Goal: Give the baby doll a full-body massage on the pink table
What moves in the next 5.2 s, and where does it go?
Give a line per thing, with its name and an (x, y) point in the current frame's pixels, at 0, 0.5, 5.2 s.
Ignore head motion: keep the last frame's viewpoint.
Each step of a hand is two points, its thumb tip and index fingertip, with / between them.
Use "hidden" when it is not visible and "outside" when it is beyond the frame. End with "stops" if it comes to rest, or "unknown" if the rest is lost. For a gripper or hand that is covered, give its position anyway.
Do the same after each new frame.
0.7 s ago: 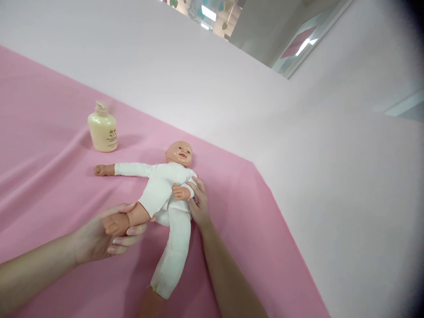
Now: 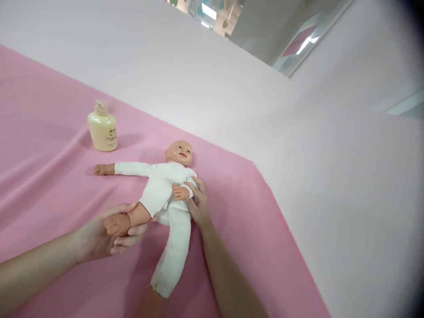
left hand: (138, 204)/(132, 227) (113, 241)/(147, 257) unknown
right hand: (187, 195)/(183, 183) (198, 187)/(200, 177) (195, 190)/(195, 179)

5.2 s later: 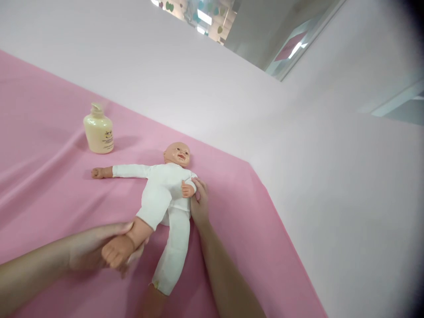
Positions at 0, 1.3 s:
right hand: (193, 191)/(192, 180) (213, 184)/(212, 177)

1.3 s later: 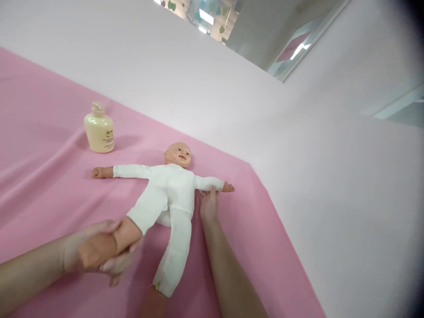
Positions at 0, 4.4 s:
right hand: (213, 185)/(213, 178) (197, 188)/(201, 178)

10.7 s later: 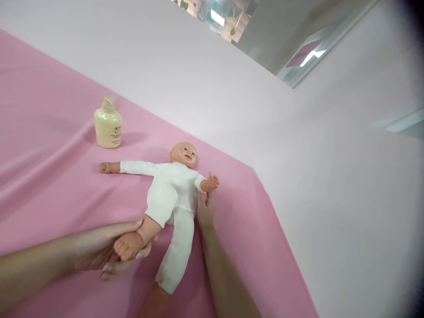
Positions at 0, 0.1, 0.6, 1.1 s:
right hand: (200, 190)/(205, 178) (195, 192)/(198, 179) (192, 195)/(193, 185) (211, 188)/(214, 181)

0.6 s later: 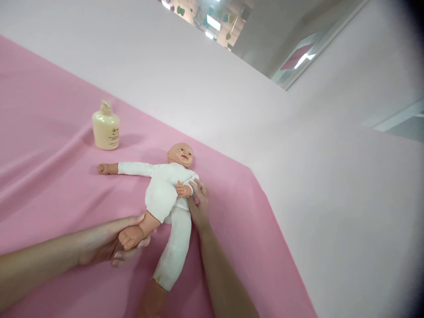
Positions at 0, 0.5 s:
left hand: (146, 214)/(141, 242) (143, 234)/(144, 262)
right hand: (189, 194)/(191, 184) (208, 187)/(212, 181)

